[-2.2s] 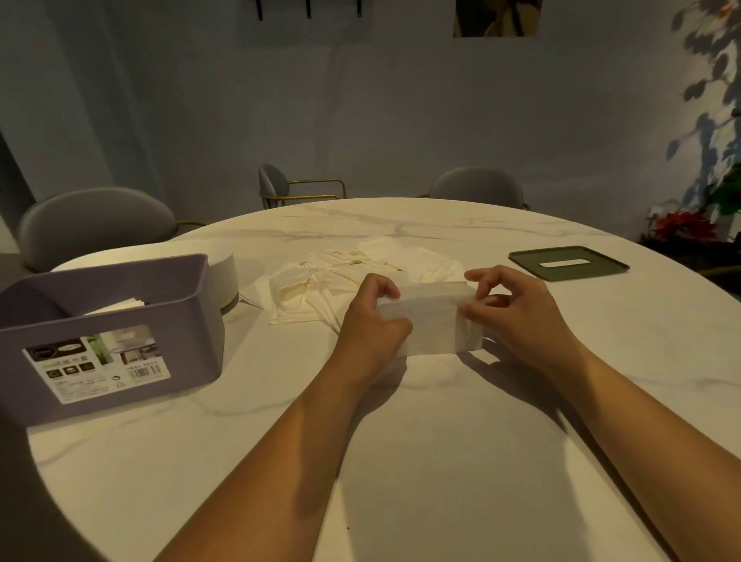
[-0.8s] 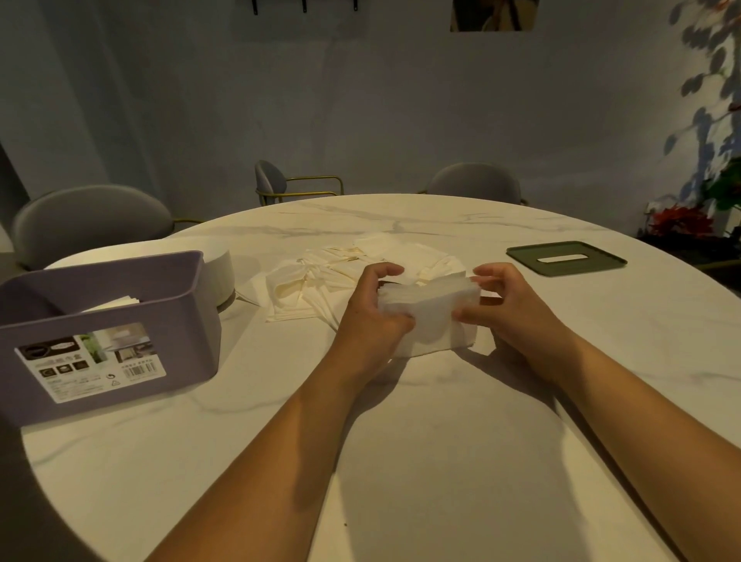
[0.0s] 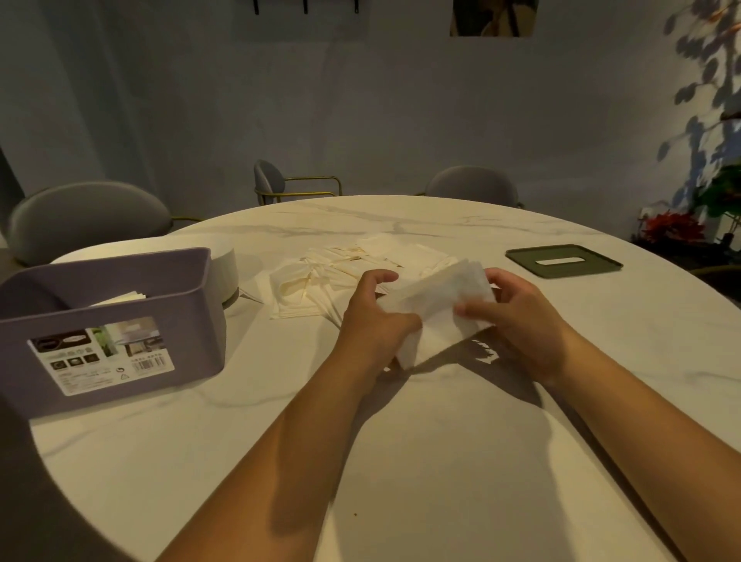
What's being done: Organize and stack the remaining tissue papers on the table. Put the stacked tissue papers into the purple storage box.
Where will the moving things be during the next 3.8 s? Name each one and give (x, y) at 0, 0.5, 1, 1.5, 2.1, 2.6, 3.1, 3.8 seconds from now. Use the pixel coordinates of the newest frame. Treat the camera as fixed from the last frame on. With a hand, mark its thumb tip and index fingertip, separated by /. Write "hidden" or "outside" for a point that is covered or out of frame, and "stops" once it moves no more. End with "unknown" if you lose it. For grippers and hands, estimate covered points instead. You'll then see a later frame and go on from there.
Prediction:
stack of white tissues: (438, 313) (420, 308) (206, 249) (148, 245) (142, 279) (139, 295) (154, 293) (176, 289)
left hand: (421, 318)/(400, 268) (421, 289)/(403, 276) (204, 222)/(164, 186) (39, 252)/(43, 215) (63, 268)/(64, 236) (56, 261)/(75, 261) (142, 238)/(154, 214) (379, 296)/(374, 276)
right hand: (449, 301)/(454, 279) (413, 276)/(427, 255) (203, 230)/(232, 239) (152, 236)/(154, 219) (154, 295)/(172, 282) (151, 296)/(174, 288) (190, 225)/(191, 239) (468, 303)/(478, 273)

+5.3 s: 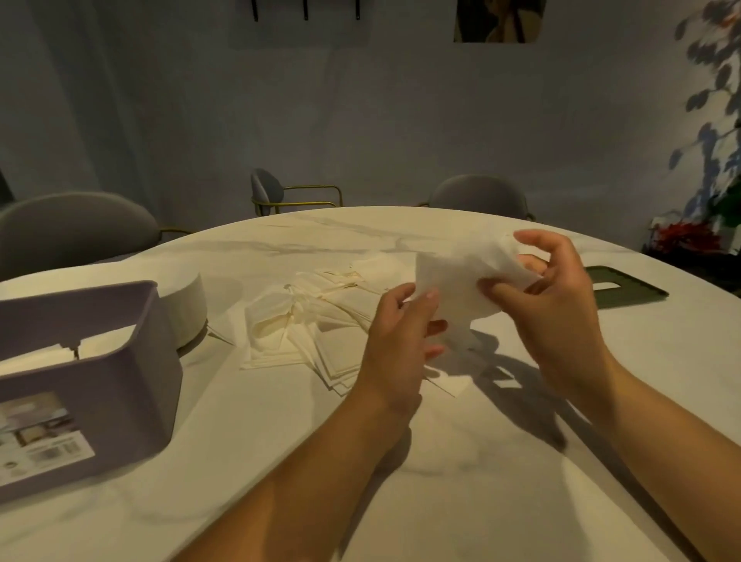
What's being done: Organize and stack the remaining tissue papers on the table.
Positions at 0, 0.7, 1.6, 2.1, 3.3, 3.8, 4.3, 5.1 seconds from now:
stack of white tissues: (469, 282) (416, 324) (405, 335) (434, 358) (416, 354) (413, 345) (343, 323) (352, 328)
folded white tissue: (452, 371) hidden hidden hidden hidden hidden (436, 356) (439, 352)
left hand: (440, 287)/(436, 281) (364, 268)/(412, 281) (416, 312)/(436, 286) (393, 281)/(463, 304) (384, 286)/(431, 306) (390, 284)/(411, 297) (305, 277)/(355, 285) (315, 274)/(369, 286)
right hand: (477, 272)/(509, 226) (409, 349)/(393, 316) (493, 288)/(491, 286) (464, 290)/(455, 277) (503, 260)/(498, 254) (430, 307)/(423, 310) (432, 361)/(454, 355) (426, 343)/(429, 344)

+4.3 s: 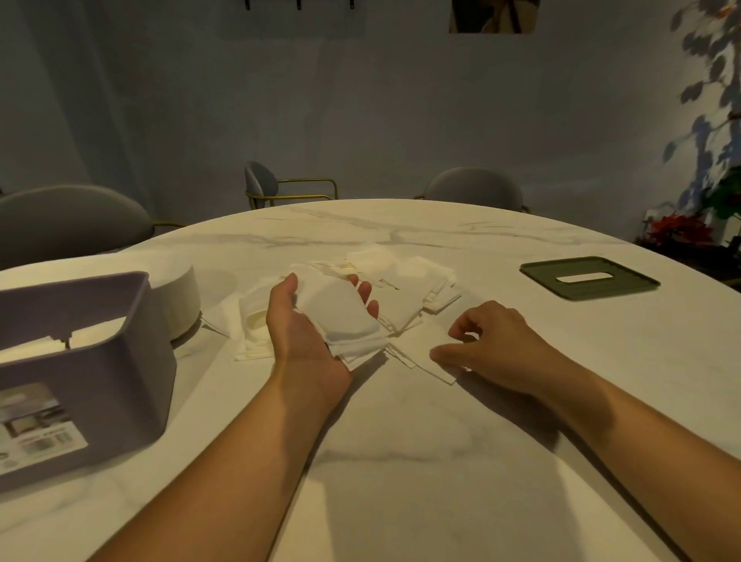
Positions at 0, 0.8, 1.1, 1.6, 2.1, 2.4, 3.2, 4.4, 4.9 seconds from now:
stack of white tissues: (337, 313) (346, 317) (351, 318) (397, 335) (397, 345) (382, 324) (427, 353) (333, 319) (388, 332)
folded white tissue: (430, 345) (433, 341) (461, 316) (524, 271) (422, 326) (413, 328) (436, 320) hidden hidden
left hand: (299, 267)/(349, 275) (308, 264)/(363, 277) (316, 264)/(359, 275) (372, 266)/(404, 286) (342, 265)/(383, 284) (360, 272)/(374, 285) (413, 276)/(442, 288) (289, 258)/(322, 272) (350, 264)/(389, 285)
right hand: (426, 350)/(448, 344) (420, 333)/(424, 334) (466, 302)/(477, 298) (532, 250)/(561, 229) (412, 329)/(396, 300) (406, 336)/(394, 310) (404, 323)/(402, 305) (436, 304)/(438, 291) (460, 285)/(461, 278)

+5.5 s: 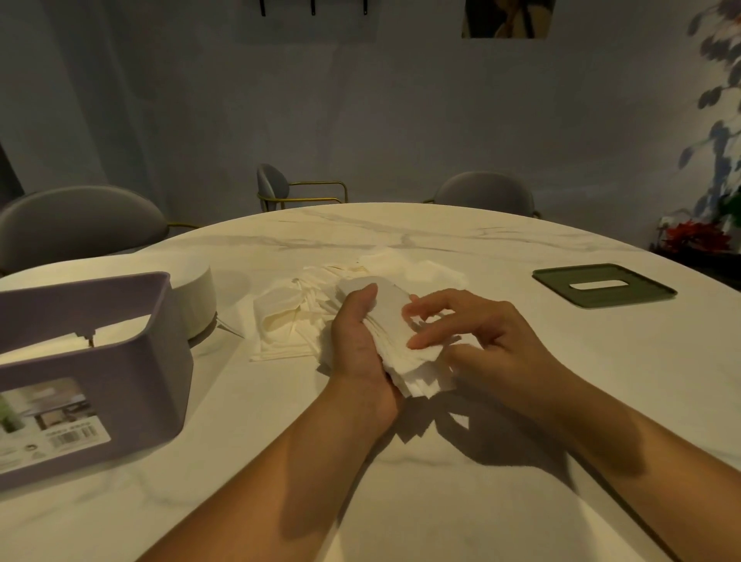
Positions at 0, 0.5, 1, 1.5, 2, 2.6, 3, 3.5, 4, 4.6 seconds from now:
stack of white tissues: (397, 336) (416, 303) (438, 317) (459, 336) (460, 337) (453, 333) (455, 333) (461, 335) (455, 335) (460, 340)
left hand: (380, 279)/(407, 287) (398, 283)/(411, 282) (430, 324)/(392, 260) (441, 297)/(410, 248) (394, 288)/(406, 295) (452, 310)/(425, 268) (434, 328)/(422, 272) (430, 285)/(430, 284) (400, 294)/(414, 305) (461, 332)/(442, 288)
right hand: (430, 339)/(399, 339) (432, 316)/(423, 292) (456, 308)/(460, 267) (475, 279)/(478, 248) (462, 313)/(467, 259) (470, 311)/(480, 281) (495, 296)/(496, 290) (478, 295)/(481, 276) (465, 325)/(475, 268) (474, 293)/(472, 291)

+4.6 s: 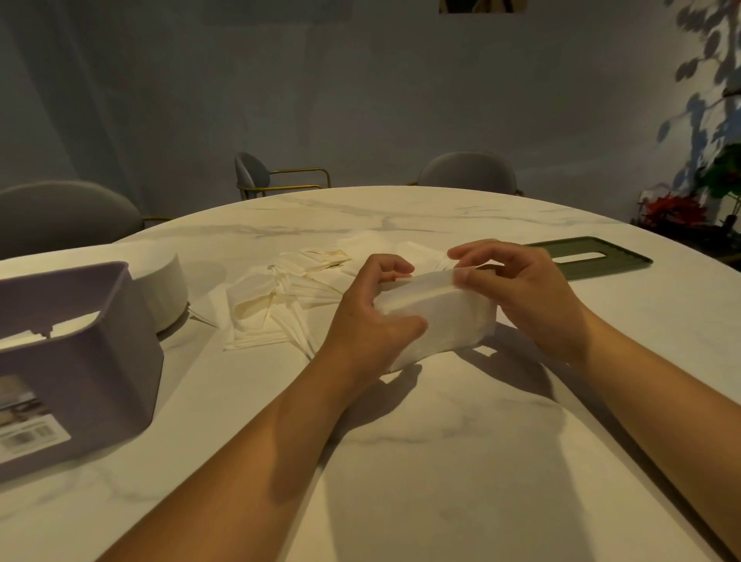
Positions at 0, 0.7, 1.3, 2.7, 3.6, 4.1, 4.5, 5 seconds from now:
stack of white tissues: (437, 316) (436, 310) (433, 305) (437, 312) (434, 312) (438, 317) (457, 335) (459, 331)
left hand: (437, 308)/(415, 264) (427, 306)/(407, 247) (425, 314)/(392, 239) (414, 263)/(397, 256) (425, 315)/(398, 245) (426, 314)/(405, 246) (431, 332)/(428, 280) (434, 334)/(404, 262)
right hand: (450, 269)/(447, 267) (450, 316)/(446, 252) (435, 294)/(449, 228) (445, 306)/(447, 249) (488, 260)/(487, 262) (565, 252)/(563, 246) (464, 275)/(464, 267) (466, 301)/(471, 285)

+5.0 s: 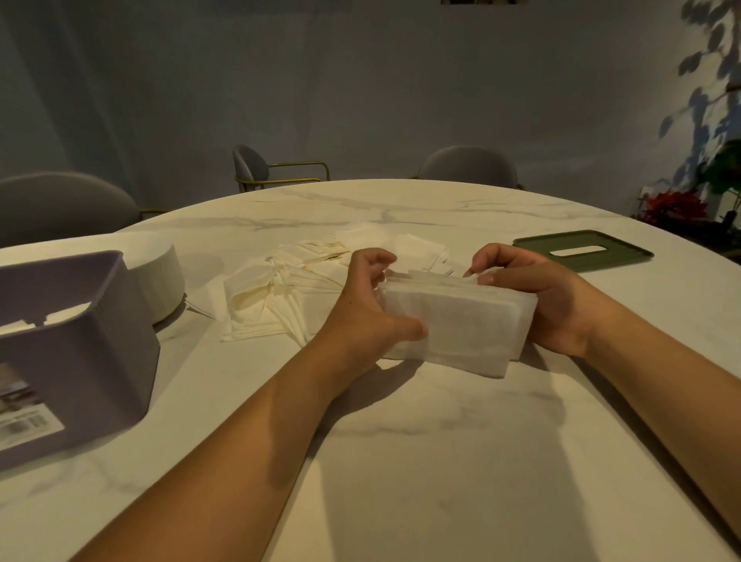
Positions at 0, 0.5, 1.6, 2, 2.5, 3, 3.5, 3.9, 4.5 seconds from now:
stack of white tissues: (459, 322) (449, 314) (455, 319) (456, 319) (455, 319) (424, 302) (422, 299) (425, 302) (431, 307)
left hand: (434, 325)/(404, 253) (420, 317)/(409, 272) (427, 322)/(414, 285) (425, 331)/(422, 292) (425, 321)/(401, 239) (405, 312)/(396, 262) (395, 304)/(376, 239) (414, 311)/(396, 240) (421, 309)/(405, 239)
right hand: (467, 292)/(472, 276) (496, 275)/(472, 277) (495, 257)/(481, 266) (468, 290)/(471, 283) (479, 278)/(466, 277) (450, 297)/(437, 284) (437, 294)/(461, 264) (444, 296)/(452, 270) (452, 271)/(444, 243)

